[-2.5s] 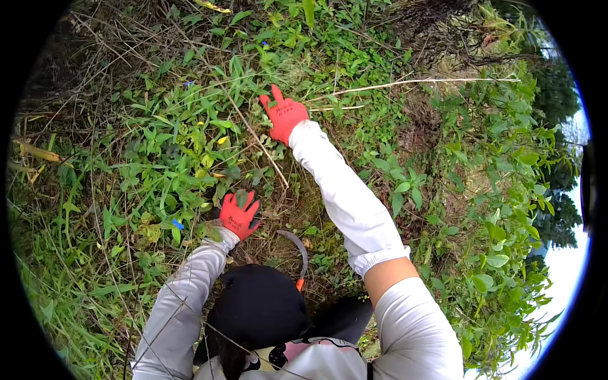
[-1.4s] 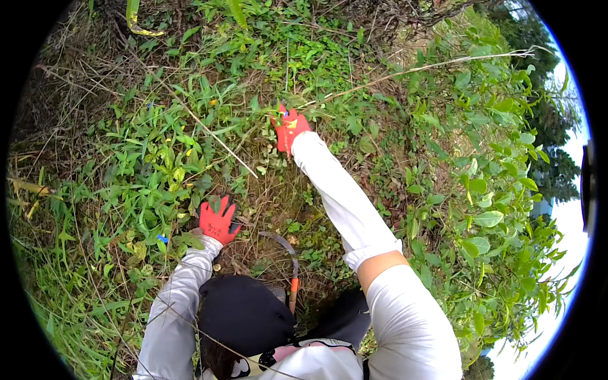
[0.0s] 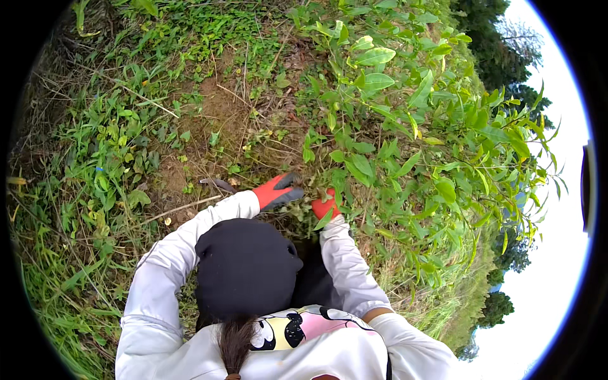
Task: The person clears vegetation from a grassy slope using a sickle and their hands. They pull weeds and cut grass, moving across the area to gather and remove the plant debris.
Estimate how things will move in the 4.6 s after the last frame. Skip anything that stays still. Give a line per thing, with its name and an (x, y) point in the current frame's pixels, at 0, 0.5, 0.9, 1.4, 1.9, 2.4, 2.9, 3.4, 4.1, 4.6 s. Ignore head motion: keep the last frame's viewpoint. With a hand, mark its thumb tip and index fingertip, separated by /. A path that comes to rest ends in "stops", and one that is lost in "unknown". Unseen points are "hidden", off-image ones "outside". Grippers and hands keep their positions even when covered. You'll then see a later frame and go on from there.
large bunch of leafy green weeds: hidden hidden hidden hidden hidden hidden hidden (258, 69) (252, 85) (265, 99)
left hand: (286, 190)/(290, 178) (144, 189)/(142, 163) (151, 193)/(149, 168) (154, 196)/(151, 172) (150, 208)/(148, 183) (152, 210)/(151, 185) (150, 210)/(148, 186) (151, 203)/(149, 183) (150, 206)/(147, 183) (148, 203)/(146, 178)
right hand: (315, 202)/(319, 197) (375, 284)/(388, 281) (353, 249)/(358, 248) (264, 94)/(259, 97) (225, 55)/(221, 28) (237, 30)/(245, 26) (214, 127)/(210, 116) (256, 58)/(269, 47) (257, 100)/(259, 70) (271, 88)/(280, 96)

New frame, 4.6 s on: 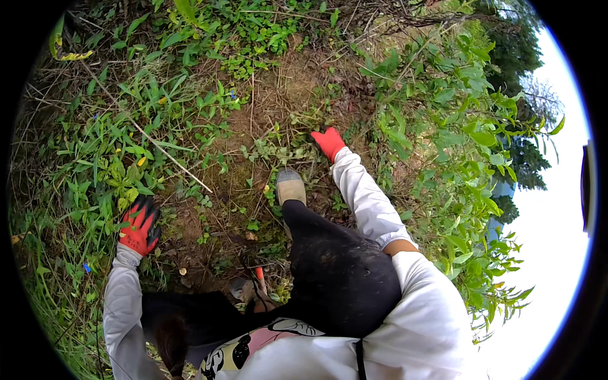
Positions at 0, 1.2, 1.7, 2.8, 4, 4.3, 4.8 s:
large bunch of leafy green weeds: (293, 141) (286, 150) (167, 122) (249, 154) (318, 130) (213, 179) (200, 217)
left hand: (152, 238)/(151, 212) (157, 240)/(156, 213) (161, 233)/(160, 208) (159, 235)/(158, 212) (159, 235)/(158, 211) (159, 231)/(158, 208) (135, 245)/(126, 225)
right hand: (303, 132)/(308, 140) (291, 163)/(291, 149) (168, 138)/(137, 133) (285, 173)/(281, 165) (329, 155)/(328, 149) (214, 165)/(201, 167) (206, 208)/(192, 201)

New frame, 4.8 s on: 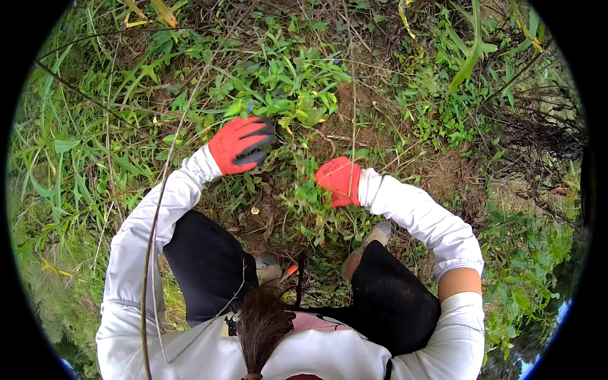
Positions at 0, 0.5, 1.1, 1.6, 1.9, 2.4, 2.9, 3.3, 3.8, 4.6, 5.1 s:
large bunch of leafy green weeds: (315, 195) (271, 202) (260, 143) (269, 144) (260, 149) (283, 209) (510, 120) (282, 209) (254, 189) (280, 184) (371, 191)
left hand: (252, 156)/(266, 137) (132, 170)/(127, 158) (172, 166)/(158, 154) (176, 165)/(160, 152) (171, 167)/(158, 157) (168, 167)/(155, 157) (177, 164)/(160, 154) (164, 169)/(145, 157) (159, 172)/(139, 156) stops
right hand: (326, 193)/(323, 179) (262, 194)/(261, 186) (259, 132)/(255, 112) (270, 116)/(277, 116) (261, 143)/(271, 127) (289, 227)/(301, 204) (521, 114)/(517, 92) (308, 206)/(280, 201) (269, 181)/(253, 165) (305, 179)/(287, 155) (384, 198)/(378, 180)

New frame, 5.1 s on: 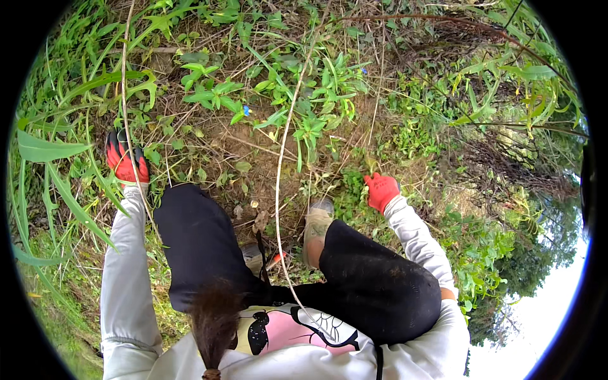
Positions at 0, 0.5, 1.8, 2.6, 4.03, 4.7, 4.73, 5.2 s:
large bunch of leafy green weeds: (356, 188) (300, 152) (265, 182) (274, 143) (326, 124) (392, 224) (392, 229) (345, 191)
right hand: (368, 196)/(364, 179) (312, 147)/(312, 133) (290, 186)/(278, 163) (288, 141)/(291, 127) (332, 90)/(345, 80) (379, 247)/(384, 246) (379, 255)/(385, 253) (359, 206)/(362, 186)

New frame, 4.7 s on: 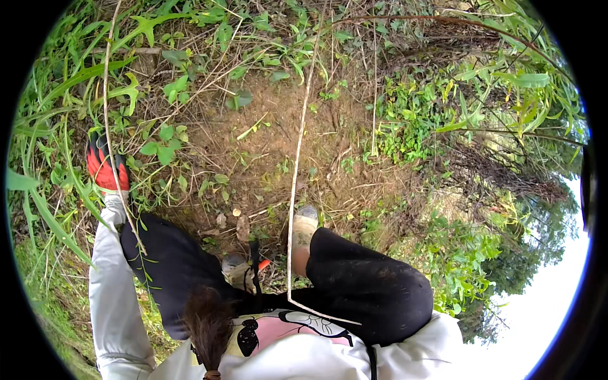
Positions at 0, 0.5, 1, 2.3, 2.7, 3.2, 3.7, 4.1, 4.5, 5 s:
large bunch of leafy green weeds: (377, 233) (328, 197) (299, 112) (270, 120) (234, 162) (242, 69) (259, 153) (190, 137) (129, 174) (79, 246)
left hand: (117, 158)/(98, 142) (118, 161)/(99, 144) (124, 161)/(102, 143) (141, 146)/(123, 128) (137, 154)/(118, 138) (132, 153)/(117, 138) (135, 147)/(120, 131) (154, 113)/(142, 92) (99, 151)/(80, 149) (95, 277)/(72, 283)
right hand: (365, 259)/(370, 257) (343, 211)/(345, 191) (295, 68)/(286, 50) (265, 91)/(278, 74) (221, 127)/(197, 97) (231, 40)/(240, 20) (263, 126)/(256, 115) (178, 84)/(177, 79) (82, 210)/(81, 159) (173, 240)/(151, 202)

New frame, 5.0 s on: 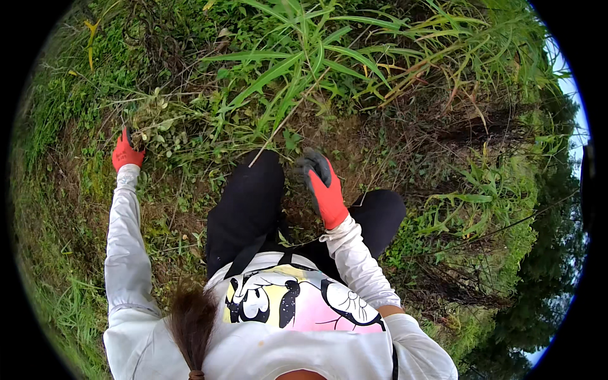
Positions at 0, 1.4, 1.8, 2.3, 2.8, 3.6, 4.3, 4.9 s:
sickle with orange handle: (259, 266) (259, 266) (264, 262) (296, 277) (370, 274) (361, 256) (357, 279) (362, 282)
left hand: (140, 151)/(123, 128) (207, 142)/(212, 129) (204, 141)/(208, 129) (212, 144)/(217, 128) (206, 138)/(209, 128) (197, 132)/(196, 118) (260, 228)/(260, 217) (317, 210)/(318, 204)
right hand: (307, 172)/(307, 154) (290, 238)/(297, 244) (292, 240)/(298, 241) (330, 256)/(333, 255) (405, 274)/(409, 272) (335, 259)/(339, 263) (332, 288)/(331, 293) (331, 296)/(328, 297)

